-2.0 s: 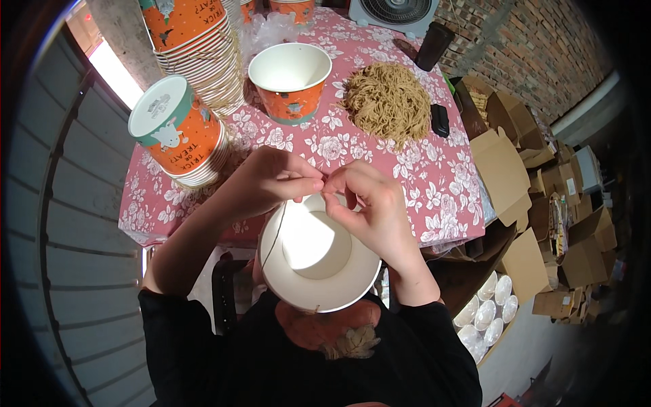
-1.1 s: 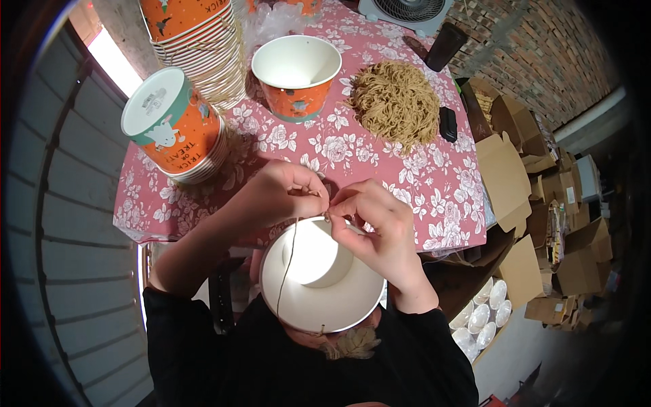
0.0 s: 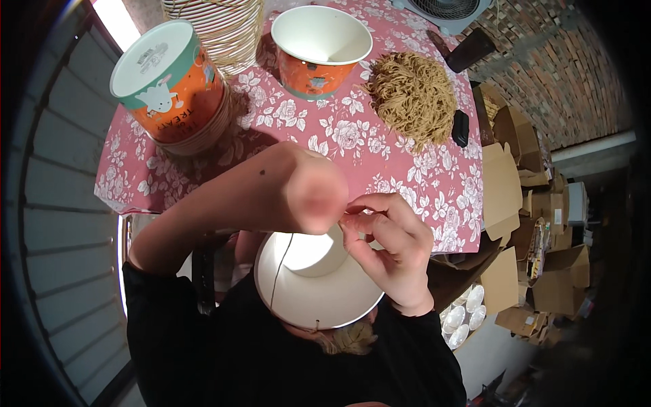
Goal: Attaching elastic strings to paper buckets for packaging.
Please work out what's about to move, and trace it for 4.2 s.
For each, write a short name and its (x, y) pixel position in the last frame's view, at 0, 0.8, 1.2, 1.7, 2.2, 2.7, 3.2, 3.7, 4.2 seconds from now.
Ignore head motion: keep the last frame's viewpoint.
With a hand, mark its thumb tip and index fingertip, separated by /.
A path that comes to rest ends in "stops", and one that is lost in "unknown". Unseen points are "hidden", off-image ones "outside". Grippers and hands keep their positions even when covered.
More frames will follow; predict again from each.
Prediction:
left hand: (319, 219)/(321, 210) (332, 203)/(337, 193) (328, 200)/(334, 190) (329, 200)/(327, 189) (325, 210)/(330, 201) (322, 202)/(325, 192) (323, 214)/(325, 199) (324, 219)/(319, 208) (326, 210)/(330, 201)
right hand: (346, 230)/(351, 221) (354, 204)/(359, 192) (350, 203)/(355, 191) (350, 207)/(353, 194) (350, 208)/(351, 196) (347, 214)/(348, 199) stops

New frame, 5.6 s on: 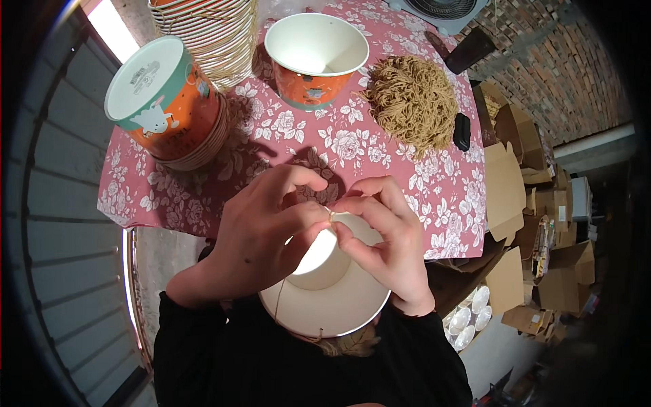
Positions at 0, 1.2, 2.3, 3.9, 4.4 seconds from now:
orange Halloween paper bucket: (325, 278) (327, 275) (326, 287) (97, 264) (134, 66)
tan elastic string: (280, 290) (316, 242) (321, 281) hidden hidden
left hand: (322, 227)/(319, 217) (335, 252)/(324, 219) (293, 377)/(286, 366) (102, 248)/(102, 196) (136, 117)/(99, 83)
right hand: (340, 226)/(341, 209) (346, 214)/(348, 204) (341, 238)/(346, 225) (313, 266)/(329, 216) (342, 256)/(353, 222)

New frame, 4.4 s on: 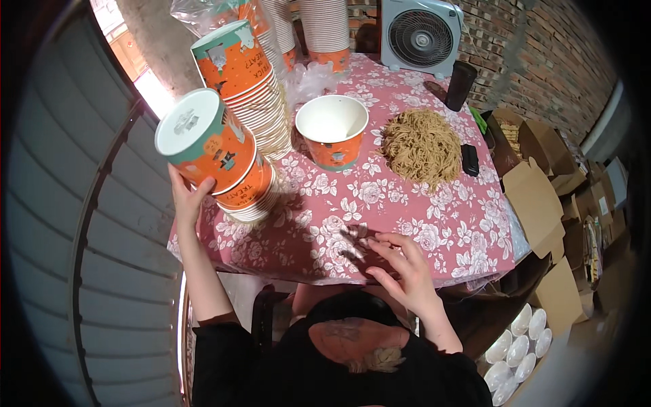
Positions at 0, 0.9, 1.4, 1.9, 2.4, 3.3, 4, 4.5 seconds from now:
orange Halloween paper bucket: (206, 140) (233, 164) stops
orange Halloween paper bucket: (333, 131) (334, 144) (337, 184) stops
tan elastic string: hidden hidden hidden (409, 189) (381, 243) (380, 247) (388, 245) (389, 248)
right hand: (370, 272)/(373, 242) (341, 173)/(351, 162) (421, 183)/(422, 180) (406, 203)/(410, 197) (360, 301)/(364, 294) (349, 311)/(352, 305) (355, 307)/(358, 300) (378, 307)/(382, 307)

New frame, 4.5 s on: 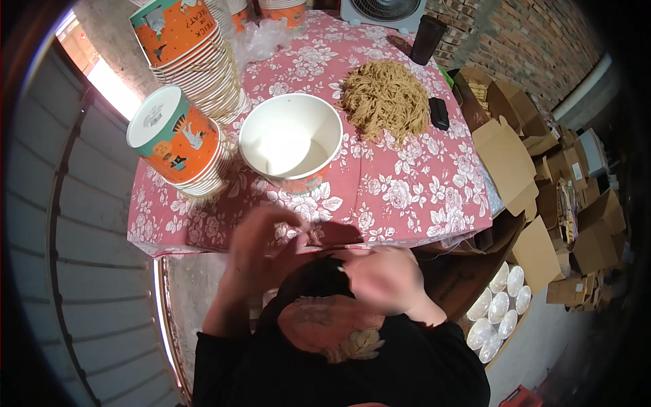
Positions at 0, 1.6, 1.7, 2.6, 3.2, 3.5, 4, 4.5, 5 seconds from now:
orange Halloween paper bucket: (291, 142) (286, 167) (286, 167) (276, 188) (278, 189) (275, 195) (274, 196) (273, 201) (280, 198)
tan elastic string: (357, 209) (326, 204) (326, 204) (330, 196) (319, 190) (327, 189) (332, 193) (347, 191) (334, 198)
left hand: (302, 237)/(300, 223) (316, 205)/(321, 185) (317, 205)/(320, 185) (321, 192)/(313, 191) (322, 194)/(318, 191) (320, 193)/(314, 194) (317, 192)/(313, 196) (328, 188)/(326, 188) (324, 199)/(321, 194)
right hand: (352, 277)/(356, 277) (332, 196)/(337, 192) (332, 196)/(337, 191) (335, 195)/(334, 188) (335, 192)/(337, 186) (334, 192)/(335, 188) (338, 190)/(336, 179) (329, 191)/(329, 180) (344, 194)/(342, 190)

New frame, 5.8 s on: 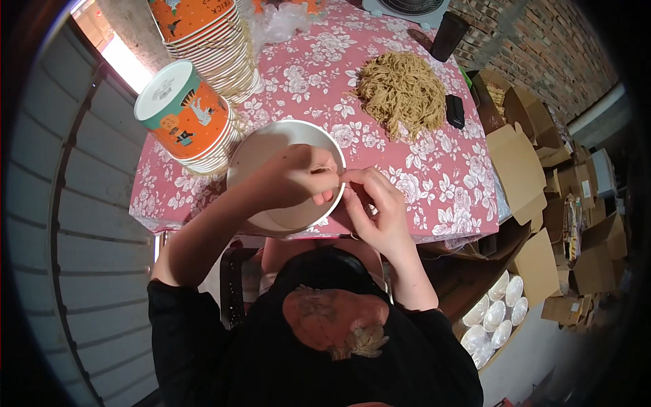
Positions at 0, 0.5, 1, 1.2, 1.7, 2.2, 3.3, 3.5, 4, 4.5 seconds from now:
orange Halloween paper bucket: (286, 179) (291, 175) (290, 178) (292, 178) (294, 179) (302, 178) (319, 220) (314, 224) (316, 221) (317, 228)
tan elastic string: (341, 178) (328, 180) (346, 177) (346, 179) (355, 199) (366, 193) (354, 194) (338, 168) (346, 163) (329, 179)
left hand: (338, 178)/(330, 188) (300, 137)/(312, 143) (333, 197)/(335, 174) (341, 196)/(341, 185) (331, 201)/(335, 196) (335, 212)/(332, 204) (329, 161)/(353, 135) (338, 160)/(365, 138) (337, 160)/(340, 157) (320, 126)/(314, 123)
right hand: (349, 191)/(344, 178) (339, 193)/(340, 184) (353, 182)/(345, 171) (355, 185)/(348, 173) (371, 201)/(368, 191) (381, 187)/(376, 179) (365, 182)/(354, 175) (356, 184)/(346, 176) (358, 190)/(355, 181) (350, 172)/(348, 158)

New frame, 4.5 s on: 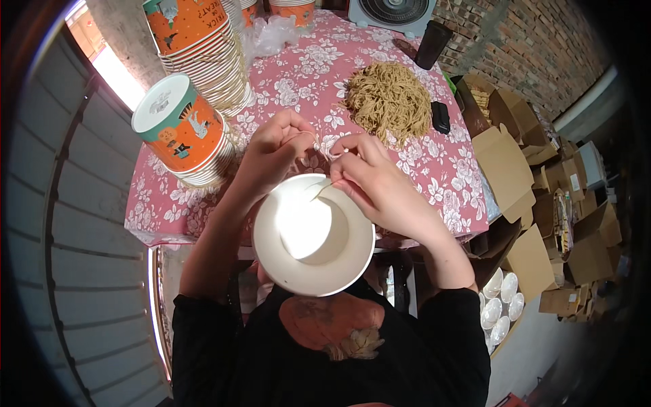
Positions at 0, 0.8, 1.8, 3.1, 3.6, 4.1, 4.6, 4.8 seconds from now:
orange Halloween paper bucket: (314, 234) (328, 226) (316, 222) (316, 233) (316, 240) (354, 223) (364, 226) (363, 225)
tan elastic string: (323, 187) (327, 154) (321, 153) (330, 171) (325, 175) (328, 164) (338, 175) (336, 176)
left hand: (314, 137)/(308, 134) (318, 156)/(313, 148) (317, 154)/(319, 156) (307, 189)/(323, 168) (328, 179)/(329, 164) (325, 160)/(321, 143) (337, 160)/(343, 162) (334, 168)/(337, 165)
right hand: (344, 180)/(341, 166) (359, 141)/(354, 136) (324, 141)/(319, 142) (330, 175)/(334, 164) (330, 176)/(330, 167) (337, 164)/(334, 153) (354, 188)/(349, 176) (352, 183)/(346, 171)

